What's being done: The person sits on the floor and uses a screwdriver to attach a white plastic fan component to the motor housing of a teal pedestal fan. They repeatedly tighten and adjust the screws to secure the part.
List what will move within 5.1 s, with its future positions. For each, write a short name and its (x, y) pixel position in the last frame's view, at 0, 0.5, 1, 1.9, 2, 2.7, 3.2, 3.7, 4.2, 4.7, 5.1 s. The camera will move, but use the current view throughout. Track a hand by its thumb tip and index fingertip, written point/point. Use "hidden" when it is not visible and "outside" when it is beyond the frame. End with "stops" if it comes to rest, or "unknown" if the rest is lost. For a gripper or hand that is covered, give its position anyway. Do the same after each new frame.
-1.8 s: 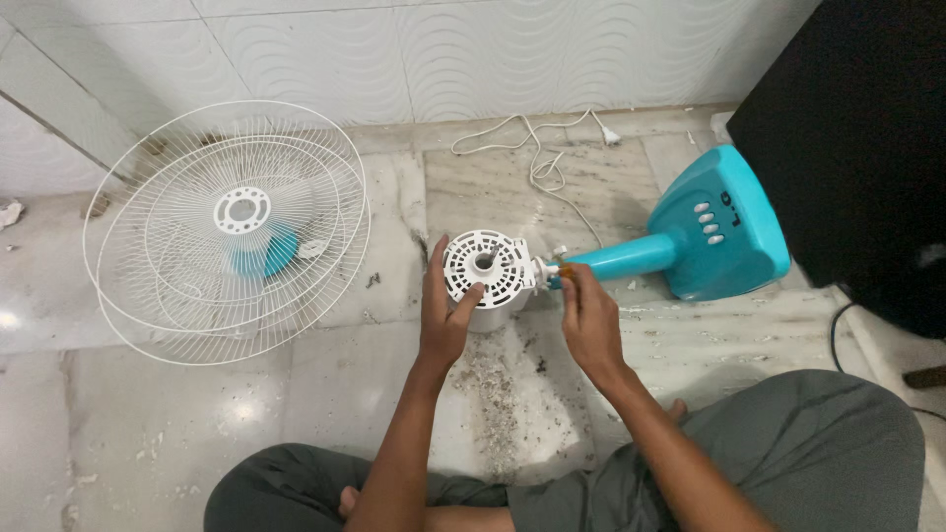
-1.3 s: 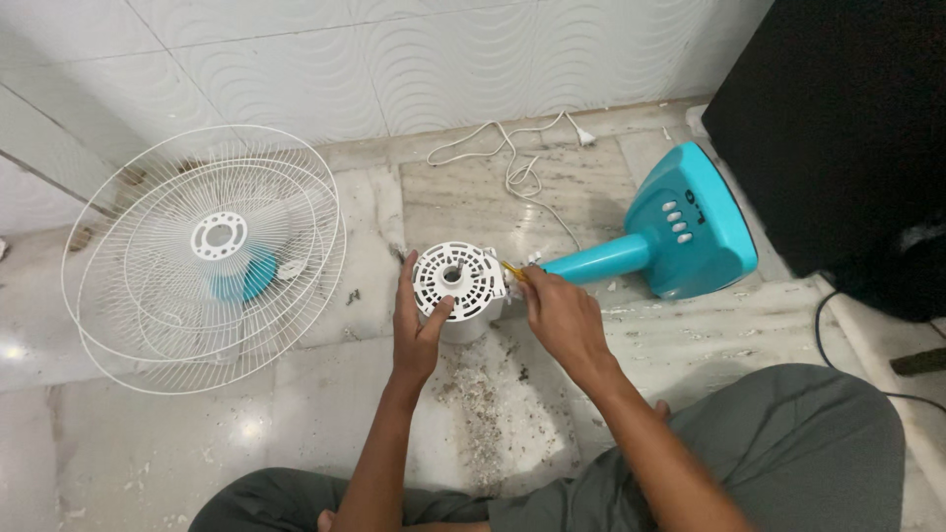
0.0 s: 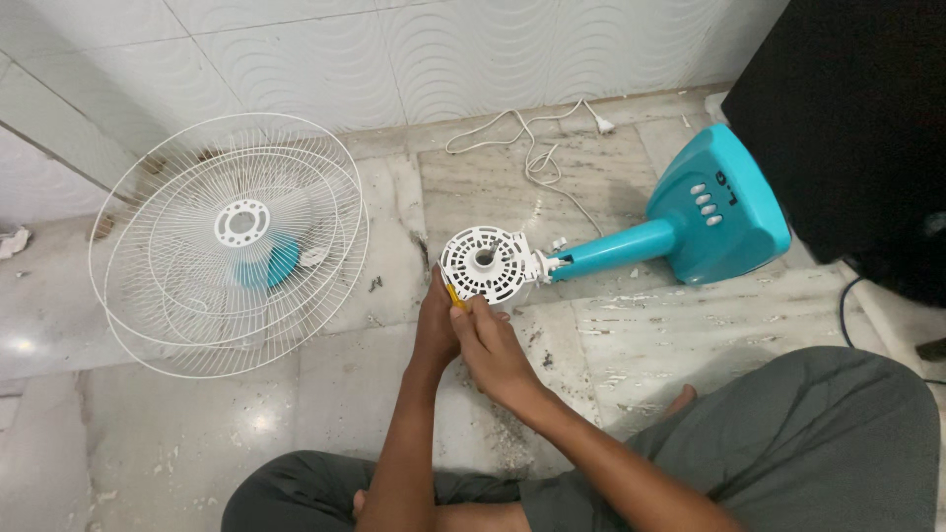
yellow-handled screwdriver: (455, 297) (449, 305) (445, 295) (515, 209) (503, 231) (484, 229) (554, 243) (551, 294) (559, 284) (481, 295) (472, 292)
left hand: (489, 302)/(456, 257) (513, 319)/(463, 254) (500, 307)/(451, 248) (508, 315)/(451, 245) (511, 316)/(448, 243) (513, 319)/(456, 243) (489, 285)/(458, 245) (451, 265)/(457, 259) (451, 276)/(456, 262) (452, 288)/(453, 266) (452, 291)/(456, 269)
right hand: (457, 308)/(458, 322) (452, 311)/(443, 335) (448, 295)/(440, 318) (520, 216)/(531, 211) (510, 237)/(517, 230) (495, 230)/(491, 222) (559, 252)/(557, 235) (546, 297)/(544, 275) (552, 283)/(554, 267) (485, 309)/(478, 284) (478, 317)/(471, 289)

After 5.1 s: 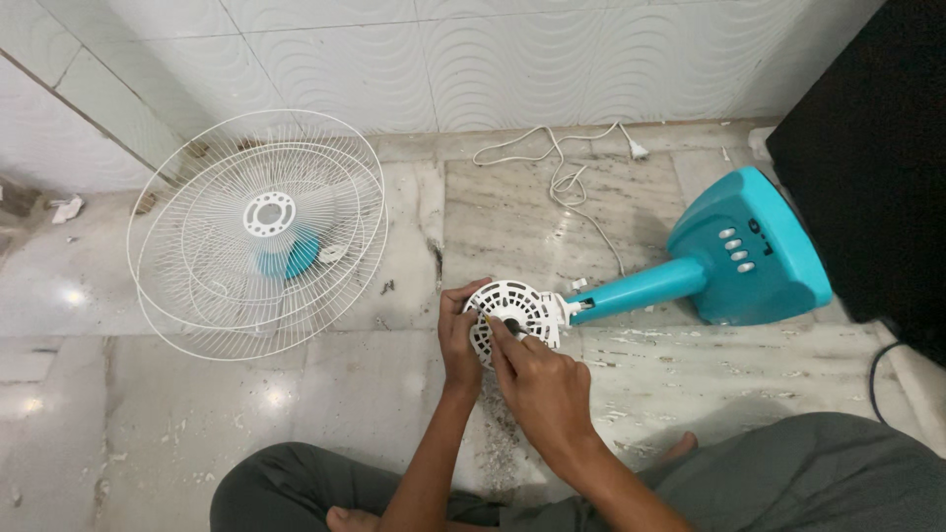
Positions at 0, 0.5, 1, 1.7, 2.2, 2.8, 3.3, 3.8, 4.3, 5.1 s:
yellow-handled screwdriver: (492, 322) (495, 324) (599, 320) (573, 311) (564, 309) (579, 350) (580, 343) (514, 376) (505, 370) (677, 290)
left hand: (473, 314)/(478, 291) (474, 309)/(480, 291) (486, 294)/(490, 270) (485, 297)/(486, 272) (485, 296)/(488, 270) (482, 293)/(485, 267) (480, 293)/(485, 268) (455, 287)/(481, 266) (455, 284)/(481, 264) (472, 332)/(453, 284)
right hand: (496, 348)/(491, 319) (495, 341)/(494, 317) (590, 323)/(591, 296) (570, 328)/(566, 301) (571, 329)/(564, 300) (586, 367)/(580, 347) (586, 358)/(578, 339) (515, 385)/(508, 360) (505, 382)/(498, 357) (667, 309)/(669, 296)

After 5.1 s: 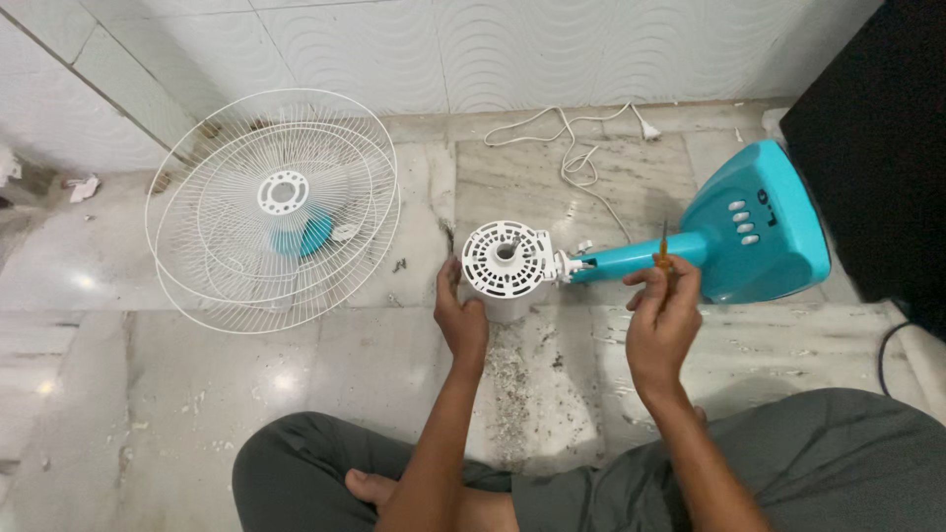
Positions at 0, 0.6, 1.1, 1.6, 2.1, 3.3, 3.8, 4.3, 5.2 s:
teal fan body with white motor housing: (640, 259) (634, 259) (636, 258) (636, 258) (636, 258) (636, 258) (636, 258) (642, 252) (670, 260)
yellow-handled screwdriver: (664, 257) (606, 307) (601, 308) (601, 309) (600, 312) (570, 306) (588, 315) (580, 310) (586, 329)
small metal screw: hidden hidden hidden hidden (386, 279) (556, 284) (563, 291) hidden hidden
left hand: (470, 302)/(452, 255) (508, 318)/(446, 264) (437, 308)/(413, 280) (398, 284)/(382, 273) (392, 278)/(383, 273) (560, 298)/(553, 290) (550, 288)/(542, 284) (545, 298)/(483, 210) (566, 346)/(511, 242)
right hand: (654, 274)/(656, 263) (600, 298)/(600, 297) (580, 310)/(579, 309) (579, 310)/(580, 308) (580, 313)/(582, 311) (559, 304)/(562, 282) (567, 294)/(571, 288) (596, 283)/(578, 299) (647, 287)/(636, 286)

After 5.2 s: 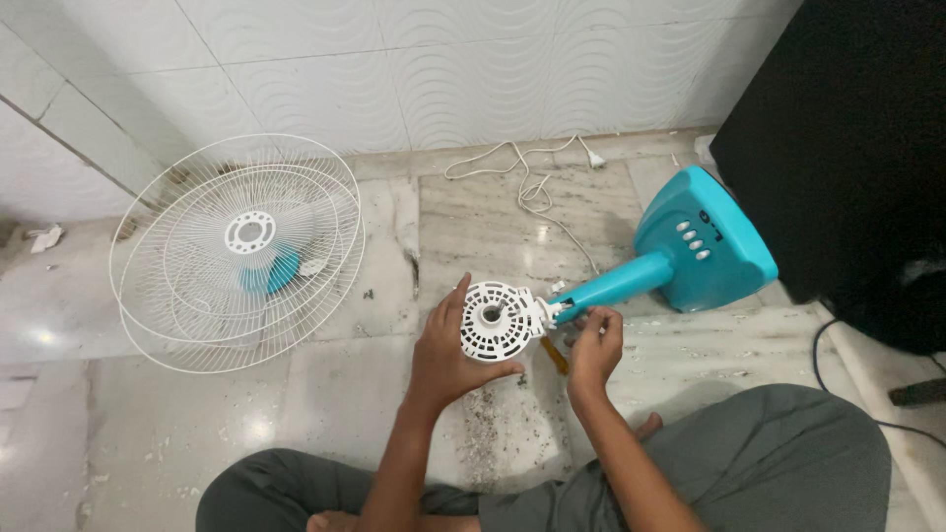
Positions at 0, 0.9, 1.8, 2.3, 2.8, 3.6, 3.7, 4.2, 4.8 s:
teal fan body with white motor housing: (615, 285) (486, 230) (455, 227) (480, 226) (463, 224) (463, 208) stops
left hand: (523, 375)/(463, 278) (512, 372)/(462, 285) (514, 361)/(472, 291) (507, 366)/(478, 296) (508, 360)/(475, 302) (343, 291)/(372, 263) (361, 286)/(388, 261) (459, 289)/(450, 262) (513, 299)/(502, 282)
right hand: (598, 310)/(589, 311) (513, 270)/(503, 285) (517, 275)/(509, 282) (532, 286)/(522, 290) (534, 269)/(524, 279) (564, 269)/(560, 264) (561, 270)/(561, 262) (549, 257)/(538, 258) (532, 304)/(530, 290)

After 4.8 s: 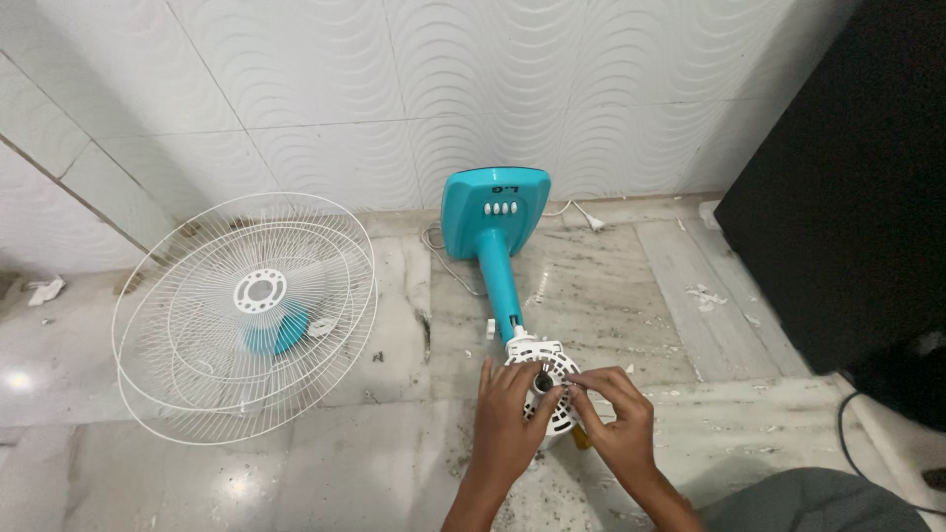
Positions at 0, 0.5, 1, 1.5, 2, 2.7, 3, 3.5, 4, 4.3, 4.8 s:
teal fan body with white motor housing: (500, 284) (500, 284) (505, 277) (509, 276) (513, 275) (516, 281) (513, 277) (521, 276) stops
left hand: (557, 387)/(543, 366) (546, 374)/(539, 379) (545, 376)/(543, 374) (554, 389)/(548, 385) (551, 395)/(548, 391) (541, 388)/(542, 386) (543, 388)/(542, 386) (548, 384)/(547, 382) (540, 382)/(539, 382) stops

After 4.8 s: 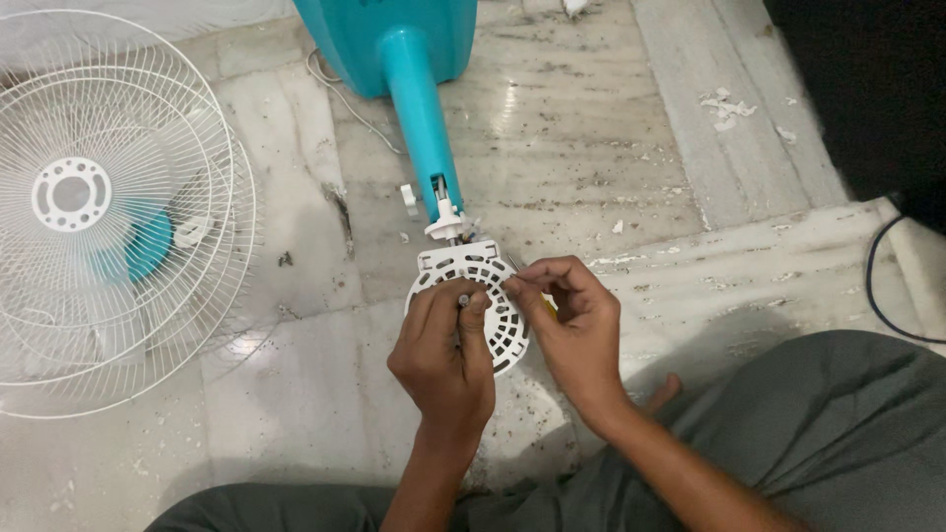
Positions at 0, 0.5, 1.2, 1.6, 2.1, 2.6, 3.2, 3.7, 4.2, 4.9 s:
teal fan body with white motor housing: (423, 121) (420, 124) (421, 121) (420, 122) (417, 124) (414, 125) (411, 123) (411, 135) stops
right hand: (515, 285)/(522, 275) (511, 288)/(516, 275) (508, 288)/(514, 278) (505, 288)/(511, 277) (517, 282)/(517, 267) (517, 312)/(505, 294) (514, 319)/(492, 297) (523, 326)/(503, 310) (519, 316)/(489, 296) (512, 317)/(497, 299)

